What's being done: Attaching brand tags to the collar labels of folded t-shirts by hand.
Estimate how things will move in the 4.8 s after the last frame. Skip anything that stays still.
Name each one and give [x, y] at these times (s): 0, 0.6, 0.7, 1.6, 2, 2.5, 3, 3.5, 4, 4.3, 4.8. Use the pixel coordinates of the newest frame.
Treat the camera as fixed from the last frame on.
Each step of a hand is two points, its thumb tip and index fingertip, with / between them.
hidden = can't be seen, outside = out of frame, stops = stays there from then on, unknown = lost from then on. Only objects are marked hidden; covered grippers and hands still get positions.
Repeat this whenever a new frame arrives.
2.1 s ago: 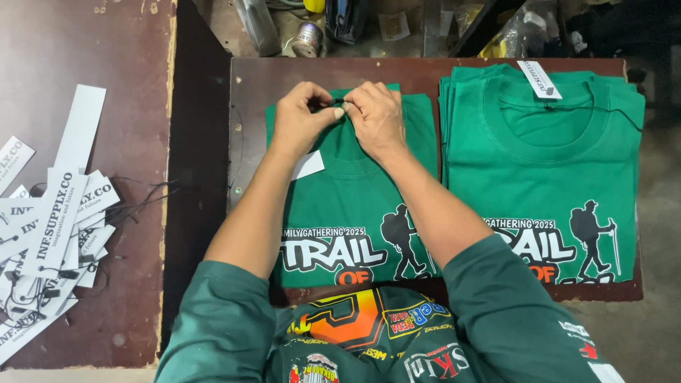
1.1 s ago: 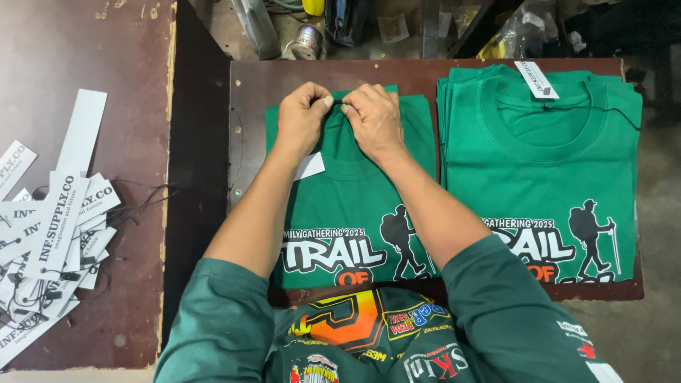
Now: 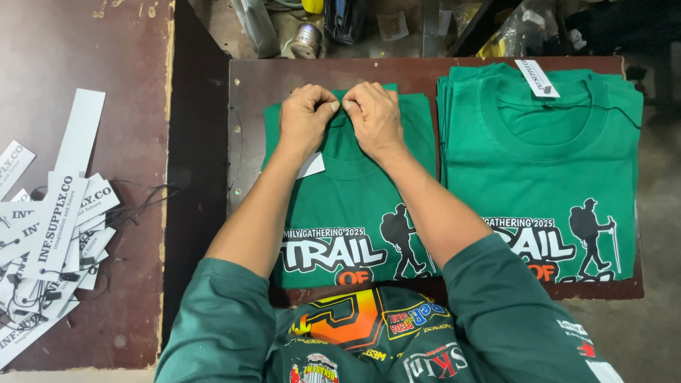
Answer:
white brand tag with black string: [310, 166] [310, 166] [311, 166] [305, 167] [303, 167] [301, 163] [307, 154] [316, 146] [329, 139] [330, 145] [329, 150]
left hand: [335, 105]/[333, 104] [336, 104]/[333, 105] [336, 104]/[332, 106] [332, 100]/[334, 97] [329, 94]/[334, 94] [331, 103]/[333, 99] [349, 100]/[340, 93] [351, 93]/[351, 92] [351, 80]/[343, 81] [354, 81]/[336, 65] [377, 272]/[363, 229]
right hand: [343, 101]/[347, 105] [342, 99]/[348, 106] [341, 99]/[348, 107] [353, 98]/[353, 100] [351, 95]/[352, 103] [385, 83]/[379, 89] [420, 119]/[424, 126] [463, 130]/[455, 137] [469, 127]/[461, 136] [471, 129]/[466, 139] [474, 132]/[474, 137]

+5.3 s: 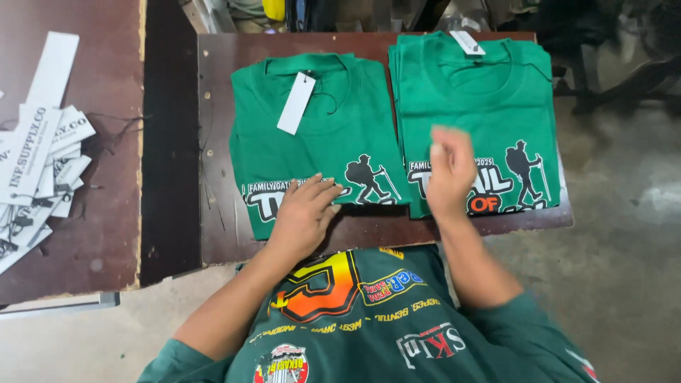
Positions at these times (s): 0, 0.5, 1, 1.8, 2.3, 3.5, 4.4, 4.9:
folded green printed t-shirt: [316, 146] [314, 143] [307, 152] [303, 132] [310, 144] [309, 147] [333, 100] [502, 136]
white brand tag with black string: [296, 103] [296, 103] [290, 108] [300, 104] [300, 104] [300, 104] [298, 70] [449, 38]
left hand: [340, 206]/[342, 190] [325, 204]/[329, 183] [340, 215]/[343, 200] [300, 171]/[309, 165] [331, 204]/[331, 185] [307, 227]/[316, 190] [285, 190]/[304, 149] [508, 197]/[517, 181]
right hand: [437, 143]/[432, 139] [405, 146]/[410, 121] [331, 107]/[339, 108] [396, 122]/[382, 106] [398, 123]/[404, 102] [361, 118]/[374, 92] [357, 37]/outside [554, 98]/[577, 60]

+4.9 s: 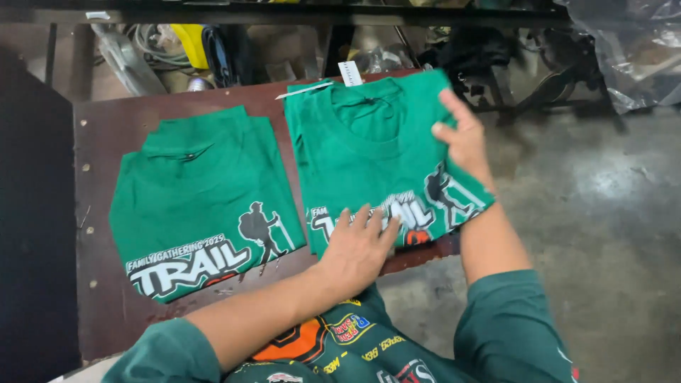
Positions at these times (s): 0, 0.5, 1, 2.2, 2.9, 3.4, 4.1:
white brand tag with black string: [304, 90] [311, 88] [308, 89] [360, 139] [383, 136] stops
left hand: [391, 238]/[396, 221] [354, 164]/[350, 137] [379, 181]/[368, 145] [359, 159]/[355, 121] [365, 276]/[372, 239] [313, 108]/[303, 98] [366, 157]/[330, 111]
right hand: [433, 129]/[443, 93] [449, 140]/[450, 114] [410, 120]/[415, 124] [445, 113]/[450, 117] [392, 236]/[393, 199] [384, 247]/[374, 238] [406, 173]/[420, 142]

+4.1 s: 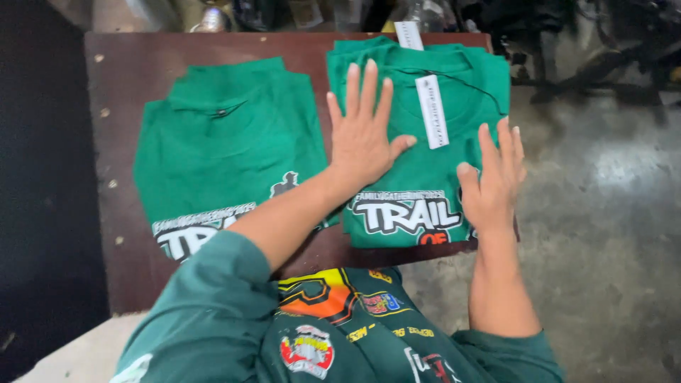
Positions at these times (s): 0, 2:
small stack of folded green t-shirts: [230, 157] [196, 10]
left hand: [420, 138]/[388, 79] [68, 86]/[21, 66]

